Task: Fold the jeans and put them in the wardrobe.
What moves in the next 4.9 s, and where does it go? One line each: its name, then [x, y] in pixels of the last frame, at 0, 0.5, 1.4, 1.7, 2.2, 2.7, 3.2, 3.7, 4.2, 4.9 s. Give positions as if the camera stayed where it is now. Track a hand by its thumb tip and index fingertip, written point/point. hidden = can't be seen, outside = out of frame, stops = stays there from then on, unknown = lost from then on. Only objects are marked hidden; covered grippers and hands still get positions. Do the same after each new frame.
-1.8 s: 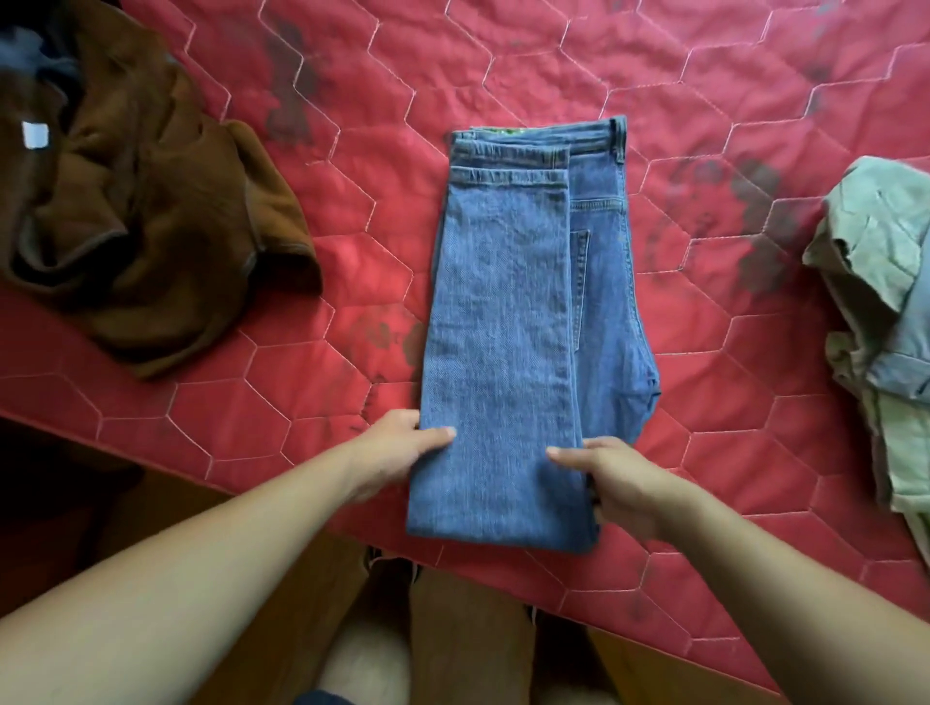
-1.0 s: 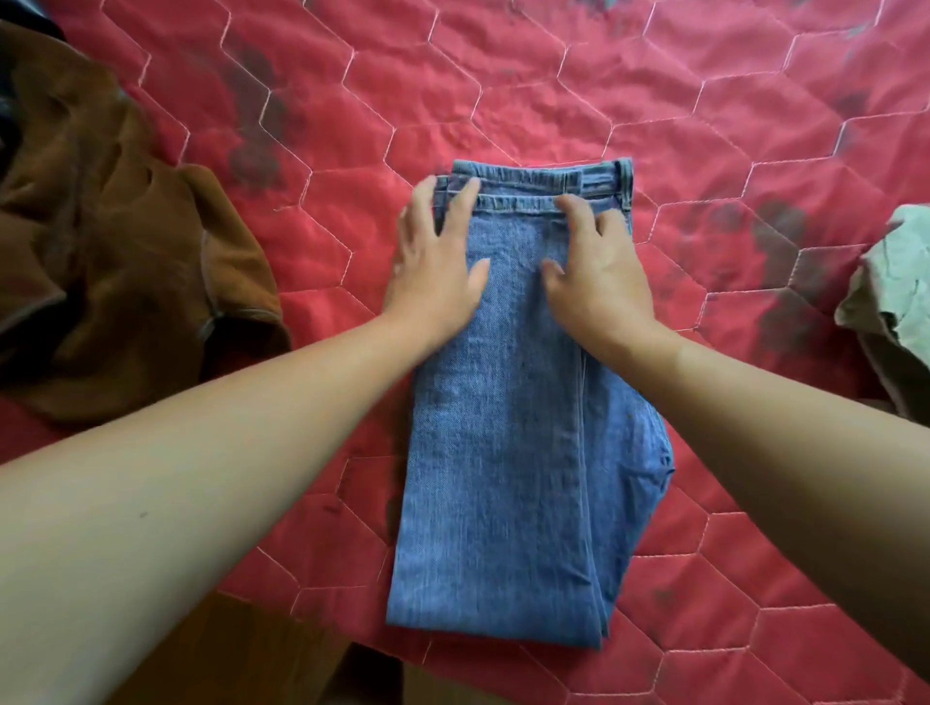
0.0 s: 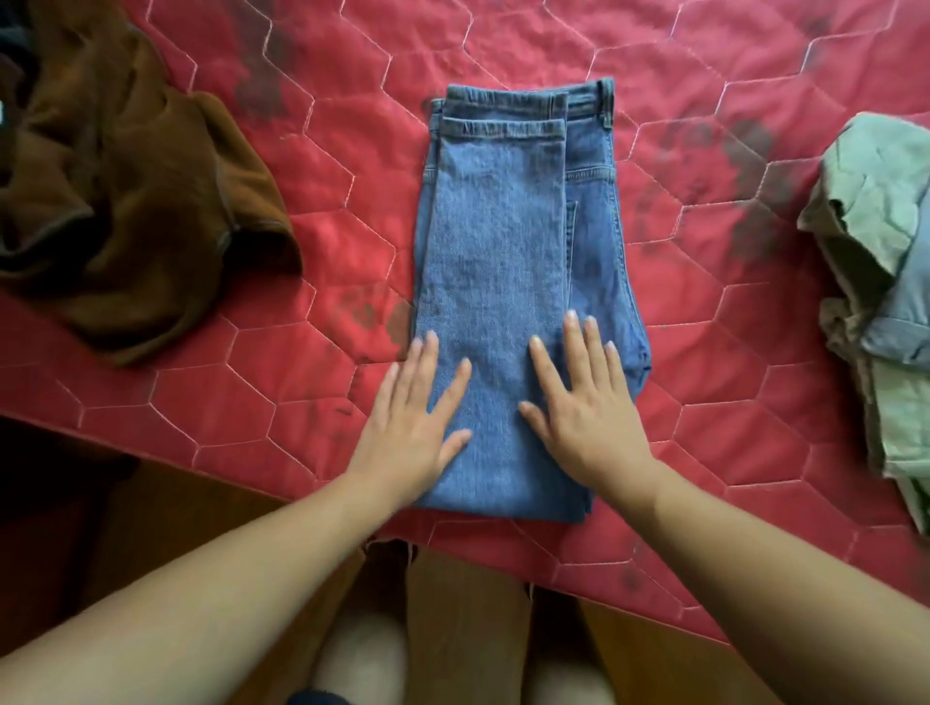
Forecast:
blue jeans: [520, 302] [521, 294] [521, 296] [520, 300] [522, 304] [518, 303] [517, 303] [520, 305] [525, 242] [513, 291]
left hand: [465, 432]/[456, 362] [464, 465]/[456, 402] [429, 452]/[429, 435] [431, 451]/[433, 430] [434, 449]/[435, 422] [430, 475]/[433, 460] [430, 514]/[432, 441] [396, 513]/[420, 484] [426, 206]/[467, 237] [433, 294]/[430, 288]
right hand: [527, 401]/[545, 341] [515, 454]/[536, 389] [553, 453]/[560, 467] [557, 462]/[555, 475] [551, 462]/[542, 454] [553, 471]/[544, 469] [556, 513]/[553, 456] [585, 518]/[560, 488] [575, 233]/[555, 246] [574, 288]/[561, 278]

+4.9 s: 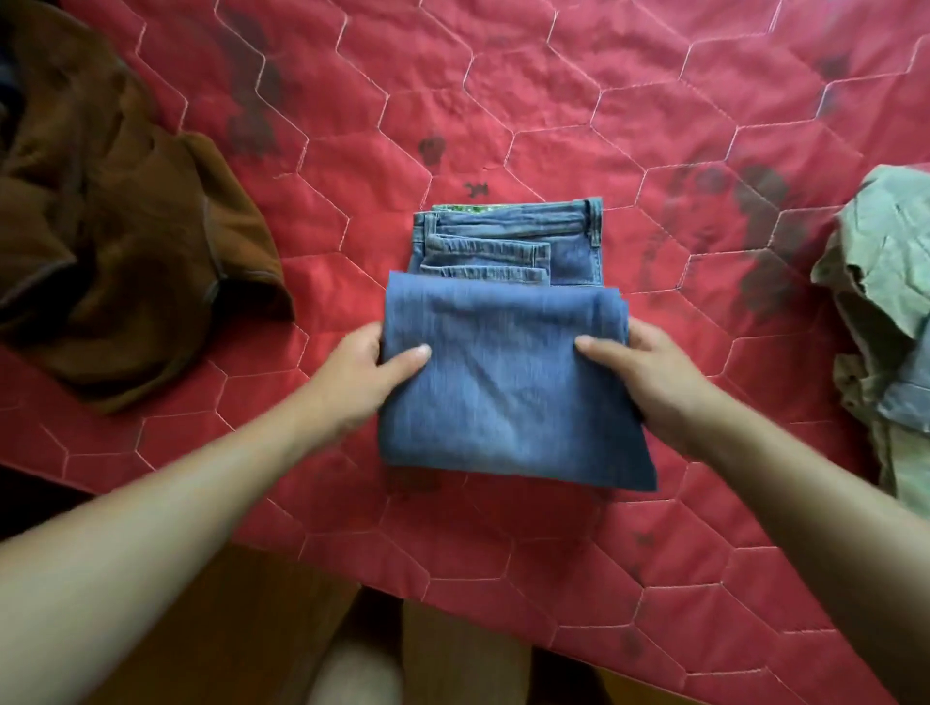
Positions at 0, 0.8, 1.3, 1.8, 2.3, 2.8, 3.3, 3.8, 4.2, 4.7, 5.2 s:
blue jeans: [511, 349] [510, 348] [509, 339] [505, 339] [504, 335] [512, 348] [496, 481] [586, 262] [567, 300] [561, 288] [560, 290]
left hand: [428, 352]/[425, 344] [410, 378]/[415, 377] [414, 367]/[408, 356] [477, 294]/[474, 235] [462, 383]/[456, 320] [487, 247]/[483, 185] [454, 410]/[438, 382] [480, 226]/[492, 171] [485, 430]/[494, 376] [531, 315]/[530, 255] [525, 270]/[522, 209]
right hand: [576, 347]/[562, 335] [579, 398]/[570, 390] [594, 354]/[610, 360] [511, 289]/[537, 233] [510, 409]/[535, 339] [526, 245]/[548, 182] [531, 412]/[539, 356] [716, 242]/[715, 218] [586, 463]/[598, 399] [543, 323]/[570, 262] [579, 261]/[607, 203]

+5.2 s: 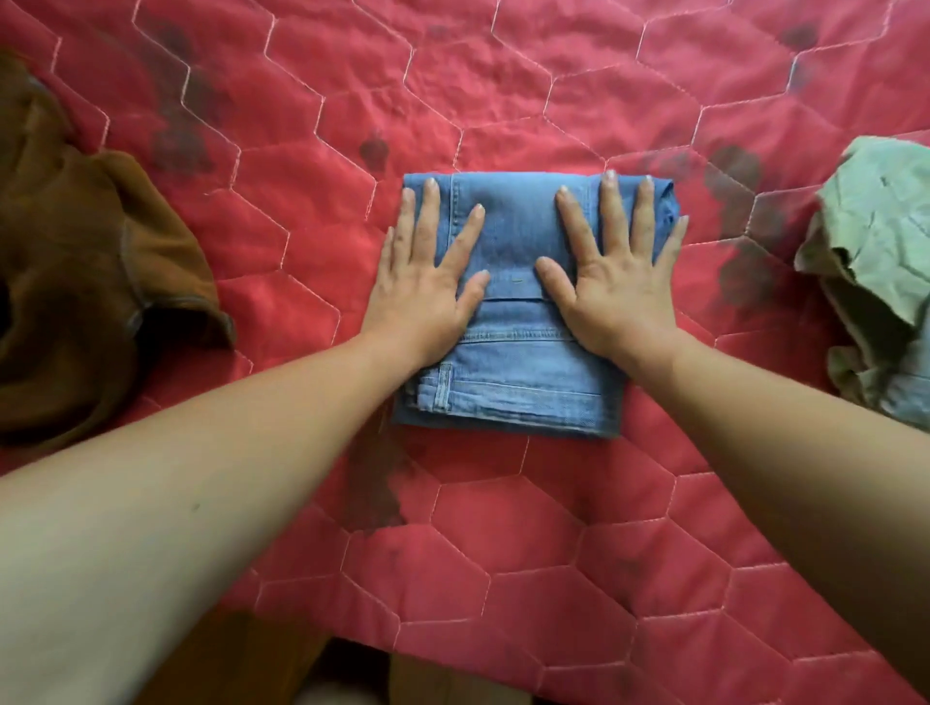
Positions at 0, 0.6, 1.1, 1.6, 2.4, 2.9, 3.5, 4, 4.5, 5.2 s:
blue jeans: [523, 298] [502, 362] hidden hidden hidden hidden hidden hidden hidden hidden
left hand: [482, 278]/[474, 212] [406, 335]/[411, 270] unknown
right hand: [541, 265]/[566, 200] [569, 375]/[557, 317] unknown

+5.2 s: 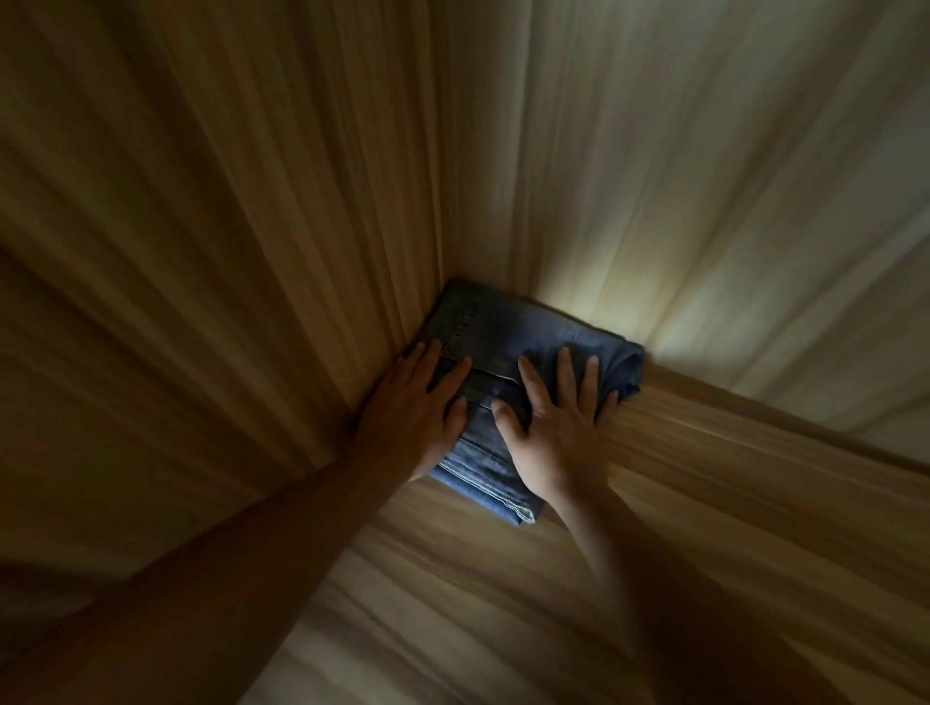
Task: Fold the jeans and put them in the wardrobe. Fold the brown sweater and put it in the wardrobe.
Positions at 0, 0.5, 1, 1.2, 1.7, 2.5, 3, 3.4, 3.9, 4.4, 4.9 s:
left hand: [459, 394]/[461, 350] [400, 531]/[380, 460] outside outside unknown
right hand: [498, 401]/[526, 359] [505, 535]/[542, 466] outside outside unknown

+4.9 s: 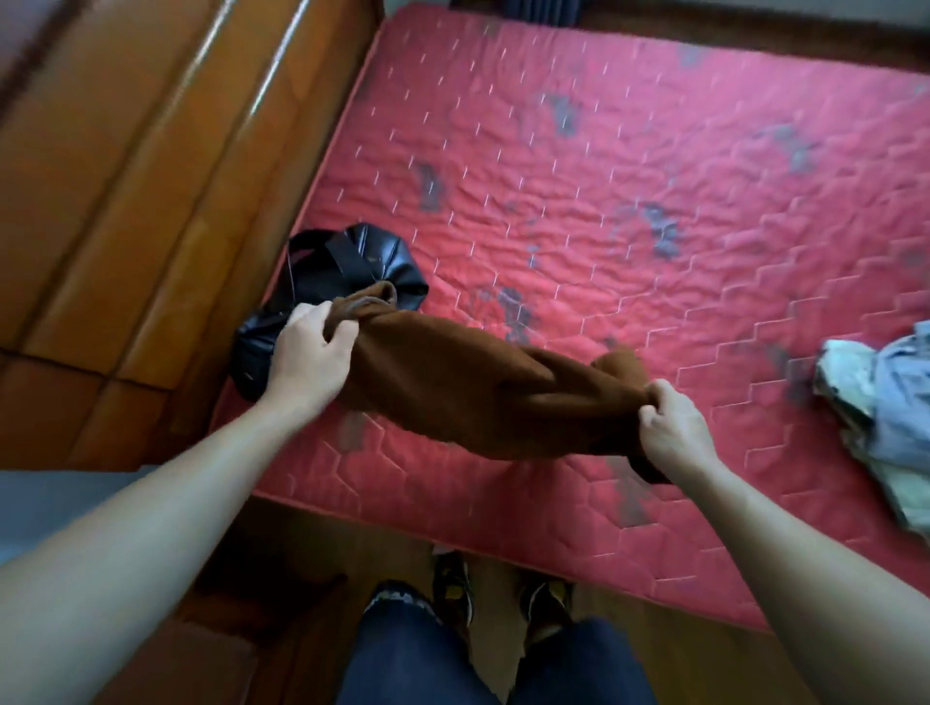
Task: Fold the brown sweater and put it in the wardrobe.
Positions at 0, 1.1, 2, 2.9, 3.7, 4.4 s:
brown sweater: [487, 390] [724, 398] outside outside outside outside
left hand: [347, 320]/[347, 329] [547, 100]/[604, 14] unknown
right hand: [651, 414]/[642, 407] outside unknown

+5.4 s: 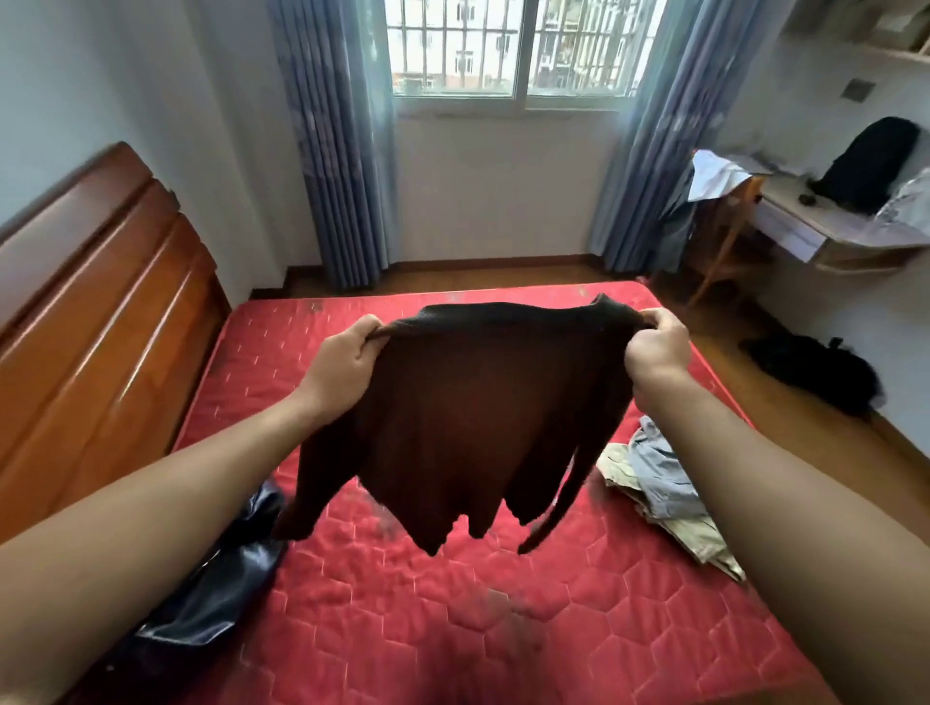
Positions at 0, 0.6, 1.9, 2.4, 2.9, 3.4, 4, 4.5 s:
brown sweater: [472, 407] [465, 448] [492, 367] [479, 510] [481, 503] stops
left hand: [383, 338]/[380, 351] [355, 366]/[334, 374] [409, 420]/[423, 415] [422, 640]/[429, 647] [449, 500]/[449, 483] [442, 481]/[432, 464] [436, 449]/[426, 432] [390, 531]/[378, 516]
right hand: [637, 342]/[621, 323] [582, 361]/[616, 373] [560, 398]/[562, 398] [570, 620]/[556, 622] [515, 492]/[513, 475] [515, 468]/[526, 452] [500, 440]/[509, 426] [459, 561]/[453, 538]

